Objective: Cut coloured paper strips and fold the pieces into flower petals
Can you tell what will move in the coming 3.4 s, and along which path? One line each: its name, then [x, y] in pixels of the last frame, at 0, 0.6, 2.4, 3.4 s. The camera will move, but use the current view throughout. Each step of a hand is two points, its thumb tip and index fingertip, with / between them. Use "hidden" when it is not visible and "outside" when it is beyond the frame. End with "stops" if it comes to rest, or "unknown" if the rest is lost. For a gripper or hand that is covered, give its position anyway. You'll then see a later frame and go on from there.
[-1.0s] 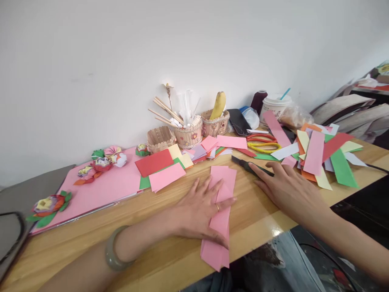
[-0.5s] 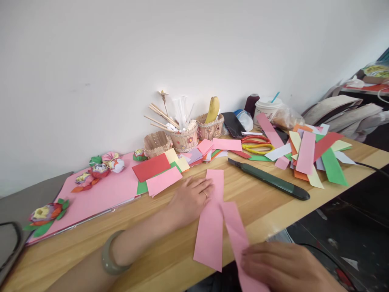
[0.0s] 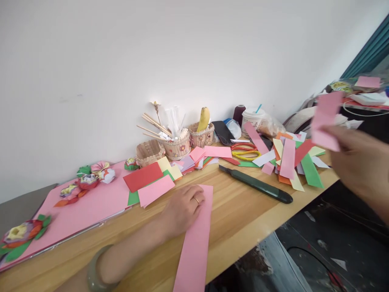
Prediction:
pink paper strip for folding: [196, 239] [209, 242] [204, 230] [214, 208]
pink paper offcut strip: [259, 201] [283, 158] stops
pink paper rectangle: [218, 152] [219, 151] [189, 156] [189, 156]
left hand: [199, 203]/[205, 199] [195, 206]/[206, 192] [200, 192]/[194, 203] [204, 198]/[203, 195]

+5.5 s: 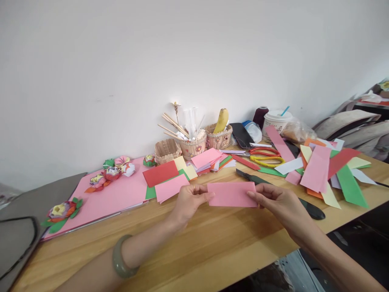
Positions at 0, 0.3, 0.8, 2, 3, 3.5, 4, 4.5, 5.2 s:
dark green utility knife: [275, 189] [275, 189] [275, 189] [275, 189] [295, 245] [293, 249] [288, 249] [288, 245] [273, 227]
pink paper strip for folding: [232, 194] [231, 202] [222, 223] [228, 222] [226, 223] [227, 222] [226, 228] stops
left hand: [219, 193]/[213, 197] [216, 205]/[207, 210] [218, 217]/[219, 215] [216, 219]/[226, 217] [233, 260]/[223, 220] [226, 238]/[224, 220] [226, 236]/[228, 210] [227, 235]/[232, 210] [228, 235]/[232, 208]

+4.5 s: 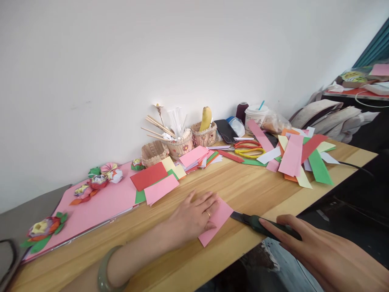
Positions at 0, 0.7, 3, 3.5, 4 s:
dark green utility knife: [267, 226] [255, 213] [248, 167] stops
pink paper strip for folding: [215, 221] [216, 220] [204, 189] stops
pink paper offcut strip: [292, 156] [292, 156] [320, 163] [306, 155] [289, 145]
pile of coloured paper strips: [300, 155] [300, 155] [313, 155] [290, 150] [266, 144]
left hand: [217, 226]/[220, 202] [218, 226]/[220, 201] [200, 201]/[211, 194] [199, 202]/[211, 194] [203, 202]/[212, 195]
right hand: [300, 242]/[259, 222] [289, 222]/[249, 208] [300, 145]/[302, 140] unknown

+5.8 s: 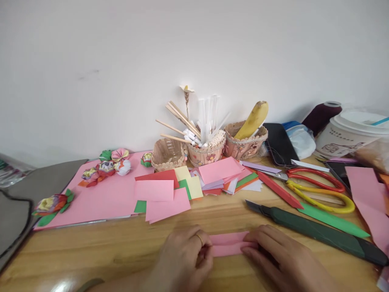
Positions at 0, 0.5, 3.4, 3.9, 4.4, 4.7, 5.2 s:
pink paper strip for folding: [230, 244] [230, 240] [219, 242] [218, 229] [217, 234] [218, 236] [216, 234]
left hand: [203, 244]/[209, 253] [202, 234]/[209, 243] [200, 260]/[209, 252] [207, 229]/[204, 232] [207, 224]/[206, 225] [208, 222]/[203, 224] [206, 222]/[203, 229]
right hand: [248, 246]/[245, 249] [243, 233]/[247, 234] [233, 247]/[222, 236] [219, 232]/[218, 232] [204, 226]/[208, 242] [207, 226]/[213, 244] [214, 226]/[226, 251]

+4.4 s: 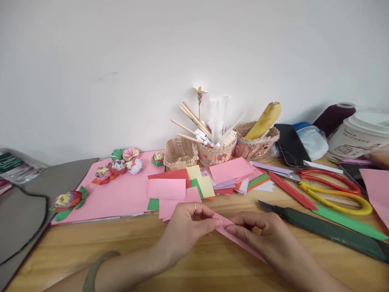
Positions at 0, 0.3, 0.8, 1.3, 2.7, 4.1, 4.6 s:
pink paper strip for folding: [234, 233] [235, 235] [233, 233] [234, 243] [242, 249] stops
left hand: [224, 222]/[221, 224] [225, 221]/[218, 223] [222, 221]/[218, 228] [223, 232]/[221, 231] [220, 245]/[228, 258] [214, 247]/[247, 253] [218, 250]/[239, 251]
right hand: [222, 224]/[225, 241] [223, 224]/[228, 243] [231, 225]/[243, 250] [230, 230]/[233, 251] [267, 233]/[258, 238] [275, 289]/[245, 259] [276, 291]/[241, 250]

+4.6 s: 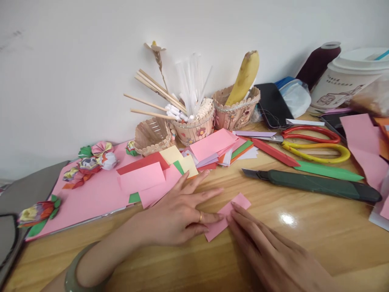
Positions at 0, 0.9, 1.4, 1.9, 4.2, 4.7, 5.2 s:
dark green utility knife: [313, 184] [313, 184] [313, 184] [313, 184] hidden [333, 211] [333, 211]
pink paper strip for folding: [227, 217] [227, 217] [227, 217] [225, 217] [218, 220] [234, 211] [210, 215]
left hand: [206, 225]/[226, 221] [206, 224]/[227, 220] [206, 224]/[226, 221] [211, 251]/[226, 218] [221, 225]/[225, 192] [209, 222]/[222, 226] [207, 210]/[212, 197]
right hand: [261, 248]/[228, 220] [237, 260]/[215, 230] [228, 266]/[211, 237] [262, 258]/[225, 226] unknown

